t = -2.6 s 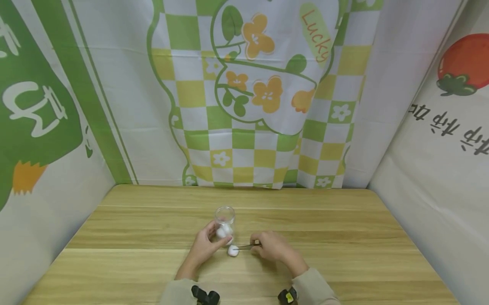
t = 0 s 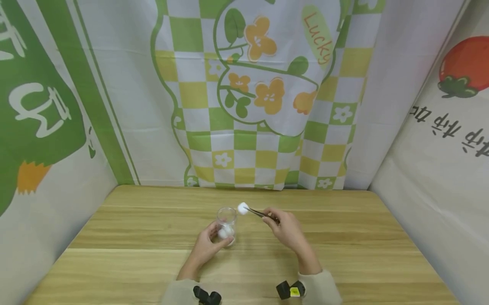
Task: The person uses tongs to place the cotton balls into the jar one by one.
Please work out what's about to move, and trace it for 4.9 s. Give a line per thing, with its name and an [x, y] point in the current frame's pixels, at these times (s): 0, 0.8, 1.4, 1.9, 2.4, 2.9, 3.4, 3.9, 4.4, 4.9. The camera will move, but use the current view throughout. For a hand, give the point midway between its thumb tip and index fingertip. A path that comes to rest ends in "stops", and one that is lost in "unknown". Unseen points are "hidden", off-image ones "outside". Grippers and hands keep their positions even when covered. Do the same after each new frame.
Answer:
white cotton ball: [243, 208] [230, 212] [229, 215] [229, 217] hidden hidden hidden hidden hidden hidden
metal tweezers: [264, 215] [251, 219] [250, 219] [253, 222] [258, 221] [263, 219] [268, 221] [274, 235] [277, 244] [277, 246]
right hand: [255, 217] [244, 219] [243, 220] [245, 222] [250, 222] [254, 220] [260, 221] [265, 234] [267, 237] [268, 240]

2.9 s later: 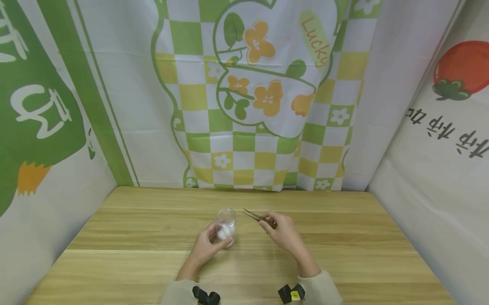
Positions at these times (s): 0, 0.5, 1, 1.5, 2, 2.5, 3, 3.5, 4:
metal tweezers: [261, 219] [267, 221] [273, 235] [275, 244] stops
right hand: [253, 220] [259, 222] [264, 235] [265, 238] [266, 241] stops

